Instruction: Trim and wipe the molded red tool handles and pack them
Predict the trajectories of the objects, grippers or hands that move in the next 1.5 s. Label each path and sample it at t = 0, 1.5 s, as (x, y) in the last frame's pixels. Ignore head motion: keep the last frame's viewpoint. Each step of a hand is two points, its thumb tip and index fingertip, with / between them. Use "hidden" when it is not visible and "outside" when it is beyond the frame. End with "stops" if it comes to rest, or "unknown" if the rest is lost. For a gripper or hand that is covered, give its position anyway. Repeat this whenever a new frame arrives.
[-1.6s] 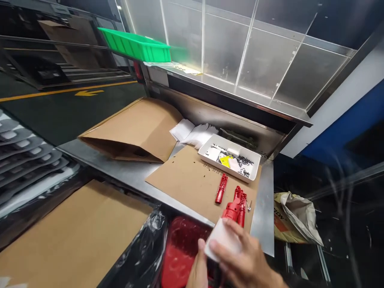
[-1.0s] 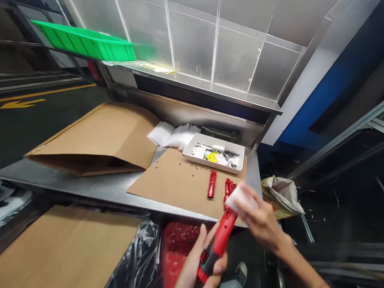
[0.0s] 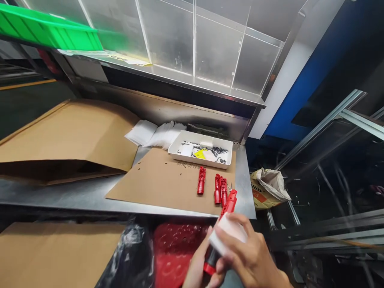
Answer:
white wiping pad: (227, 235) (234, 213)
left hand: (212, 225)/(223, 253) (219, 225)/(216, 271)
right hand: (228, 262)/(216, 231) (236, 209)/(227, 193)

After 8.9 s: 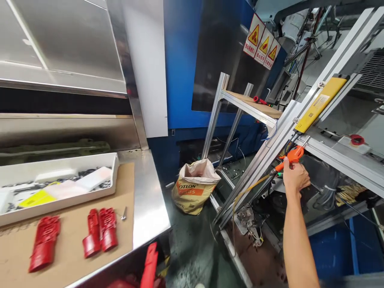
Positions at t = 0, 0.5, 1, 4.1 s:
red and black tool handle: hidden (188, 270) hidden outside
orange air blow gun: (292, 157) (271, 206) (246, 267) hidden

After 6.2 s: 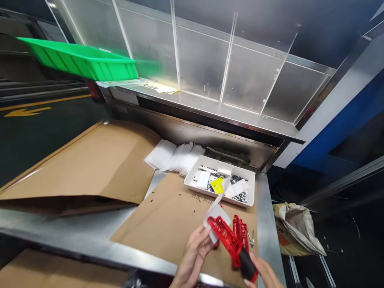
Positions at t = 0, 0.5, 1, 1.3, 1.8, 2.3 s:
white foam sleeve: (216, 214) (272, 243) outside outside outside outside
left hand: (211, 228)/(211, 219) (271, 263)/(271, 258) outside outside outside outside

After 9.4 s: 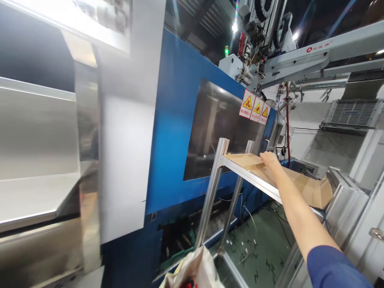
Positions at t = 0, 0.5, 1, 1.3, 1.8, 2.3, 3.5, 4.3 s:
right hand: (259, 160)/(260, 156) (244, 178)/(248, 192) unknown

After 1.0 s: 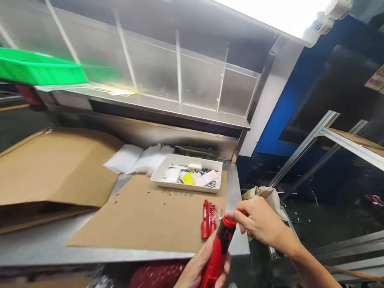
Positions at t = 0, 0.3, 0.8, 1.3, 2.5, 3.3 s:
red and black tool handle: (218, 252) outside outside outside outside outside
right hand: (227, 211)/(238, 229) (198, 277)/(196, 261) outside/(197, 282) outside (218, 266)/(208, 256) (231, 248)/(230, 264)

